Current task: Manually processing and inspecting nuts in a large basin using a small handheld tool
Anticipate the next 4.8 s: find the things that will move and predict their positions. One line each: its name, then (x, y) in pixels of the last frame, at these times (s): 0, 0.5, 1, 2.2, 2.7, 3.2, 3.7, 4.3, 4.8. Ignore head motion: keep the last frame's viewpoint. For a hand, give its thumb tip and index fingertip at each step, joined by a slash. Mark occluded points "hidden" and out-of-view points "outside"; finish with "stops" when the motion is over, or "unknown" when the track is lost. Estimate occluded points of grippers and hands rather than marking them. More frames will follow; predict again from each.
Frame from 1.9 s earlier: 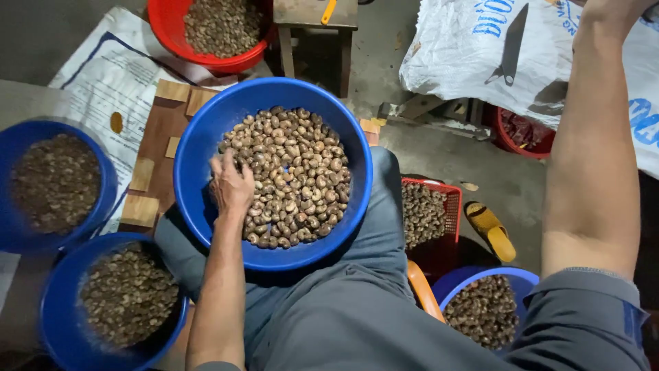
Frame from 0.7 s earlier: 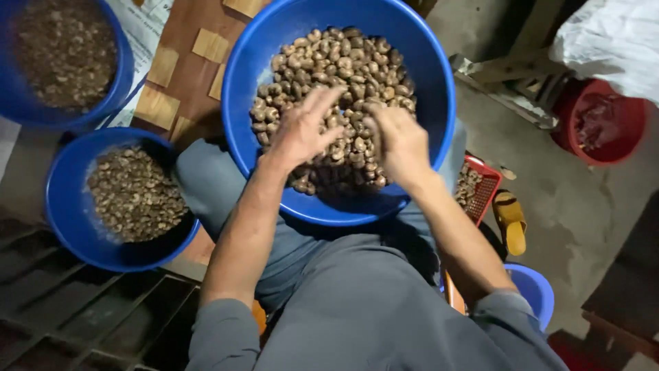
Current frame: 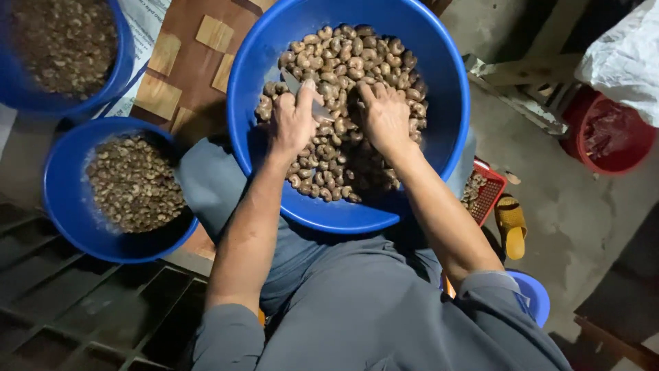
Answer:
small gray metal blade: (305, 96) (315, 99) (317, 100) (318, 100) (318, 101) (319, 99) (318, 104) (311, 98) (315, 98)
small handful of brown cashews: (373, 95) (342, 108) (347, 104) (351, 105) (350, 106) (354, 103) (353, 100) (350, 101) (362, 102)
left hand: (317, 82)/(326, 107) (332, 89)/(333, 88) (339, 98)/(341, 92) (338, 95)/(343, 90) (340, 98)/(344, 95) (340, 93)/(344, 90) (344, 97)/(347, 91) (338, 96)/(342, 90) (337, 94)/(343, 90)
right hand: (362, 102)/(362, 85) (344, 108)/(343, 97) (349, 108)/(348, 91) (346, 113)/(352, 93) (340, 114)/(353, 96) (350, 104)/(355, 102) (353, 105)/(349, 83) (344, 114)/(346, 87) (359, 114)/(361, 91)

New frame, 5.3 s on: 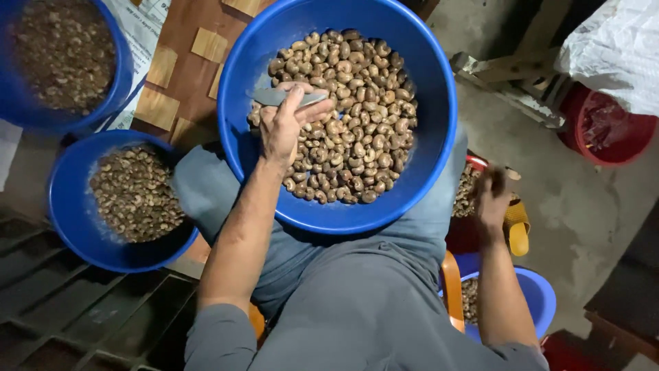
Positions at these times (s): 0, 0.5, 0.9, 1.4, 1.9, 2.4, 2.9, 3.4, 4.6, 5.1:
small gray metal blade: (286, 98) (290, 103) (293, 101) (292, 96) (296, 100) (299, 102) (298, 103) (295, 103) (291, 97) (298, 99)
small handful of brown cashews: hidden hidden hidden hidden (334, 97) (338, 102) (335, 101) (333, 96) (344, 95) (512, 210)
left hand: (299, 86)/(310, 88) (309, 93)/(317, 88) (312, 95)/(320, 87) (311, 94)/(316, 87) (317, 93)/(320, 85) (324, 98)/(327, 92) (323, 96)/(328, 89) (320, 94)/(325, 87) (315, 87)/(321, 81) (319, 94)/(324, 88)
right hand: (482, 171)/(478, 172) (514, 259)/(514, 263) (503, 265)/(516, 265) (367, 96)/(358, 71) (339, 92)/(338, 83) (333, 103)/(332, 86) (328, 105)/(328, 86) (330, 103)/(331, 81) (343, 95)/(339, 90) (506, 214)/(511, 210)

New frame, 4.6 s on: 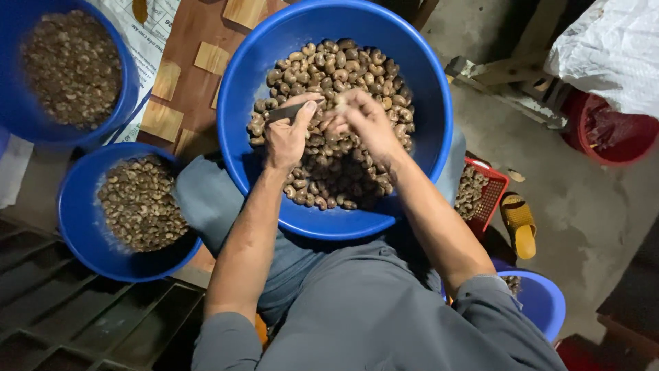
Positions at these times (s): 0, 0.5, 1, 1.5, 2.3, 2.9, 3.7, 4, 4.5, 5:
small gray metal blade: (289, 111) (297, 113) (303, 116) (299, 116) (304, 119) (298, 116) (303, 120) (298, 117) (296, 115) (302, 117)
small handful of brown cashews: (341, 108) (515, 215) hidden hidden hidden hidden hidden hidden hidden hidden
left hand: (312, 102)/(318, 96) (316, 107)/(321, 102) (318, 115)/(325, 107) (315, 113)/(321, 106) (324, 111)/(330, 104) (324, 111)/(328, 104) (331, 116)/(335, 110) (325, 112)/(328, 106) stops
right hand: (340, 108)/(336, 103) (509, 219)/(514, 215) (520, 276)/(527, 277) (362, 117)/(366, 101) (332, 121)/(333, 95) (331, 121)/(332, 92) (333, 122)/(334, 96) (335, 121)/(338, 96) (333, 120)/(339, 98) (336, 117)/(334, 114)

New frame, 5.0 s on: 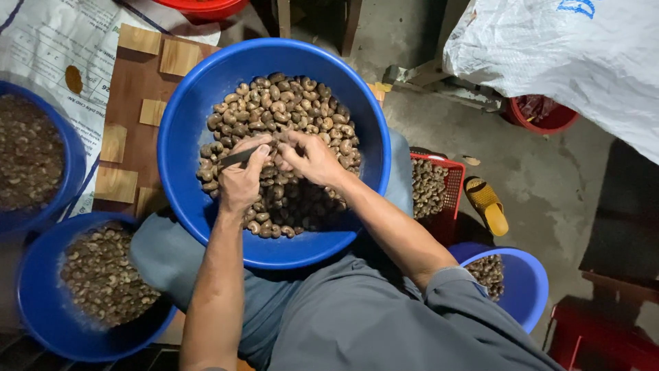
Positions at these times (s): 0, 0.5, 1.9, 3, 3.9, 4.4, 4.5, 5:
right hand: (277, 148)/(275, 145) (282, 140)/(270, 136) (496, 256)/(496, 261) (277, 152)/(278, 145) (274, 145)/(274, 137) stops

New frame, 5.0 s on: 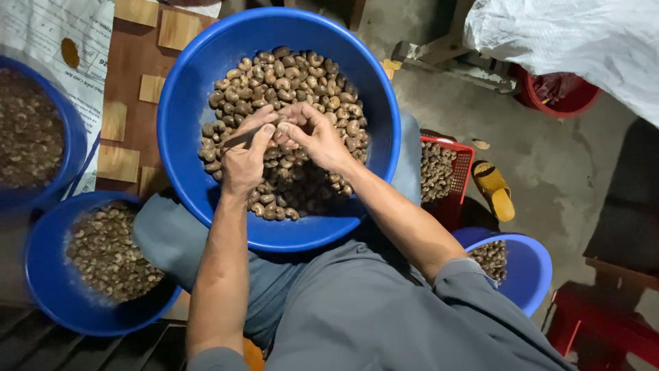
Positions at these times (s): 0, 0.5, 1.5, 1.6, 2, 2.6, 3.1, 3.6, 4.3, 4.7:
small gray metal blade: (244, 137) (245, 138) (240, 137) (245, 139) (249, 139) (241, 142) (241, 141) (231, 131) (239, 132) (240, 133)
small handful of brown cashews: (283, 125) (285, 124) (284, 121) (288, 120) (291, 119) (284, 122) (286, 126) (454, 143) hidden hidden
left hand: (272, 128)/(276, 119) (272, 126)/(276, 116) (270, 124)/(273, 115) (272, 126)/(276, 116) (279, 129)/(282, 120) (267, 123)/(271, 110) (271, 125)/(273, 112) (252, 115)/(256, 110) (255, 124)/(261, 113) (254, 127)/(260, 116)
right hand: (281, 126)/(280, 112) (280, 128)/(283, 113) (280, 129)/(286, 120) (280, 129)/(287, 120) (280, 131)/(291, 123) (287, 122)/(278, 118) (293, 121)/(282, 121) (427, 144)/(429, 132) (494, 258)/(502, 252) (393, 129)/(387, 113)

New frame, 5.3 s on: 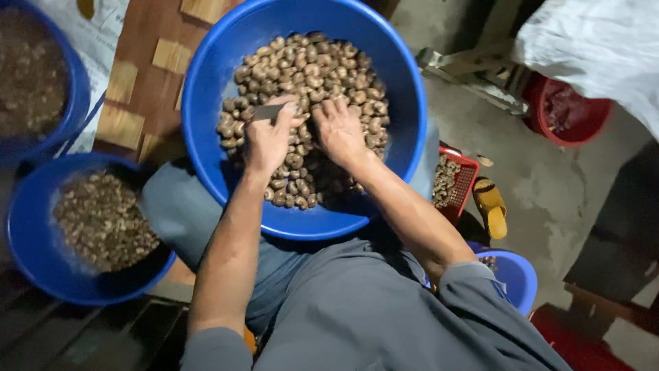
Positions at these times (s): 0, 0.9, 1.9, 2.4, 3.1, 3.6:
small handful of brown cashews: hidden (306, 111) (314, 111) (313, 108) (311, 105) (465, 134)
left hand: (292, 105)/(297, 97) (295, 107)/(298, 98) (305, 109)/(306, 103) (295, 106)/(298, 95) (298, 106)/(301, 98) (290, 100)/(291, 93)
right hand: (325, 122)/(321, 113) (303, 114)/(300, 95) (298, 120)/(305, 97) (301, 116)/(315, 98) (304, 112)/(311, 103) (445, 131)/(454, 122)

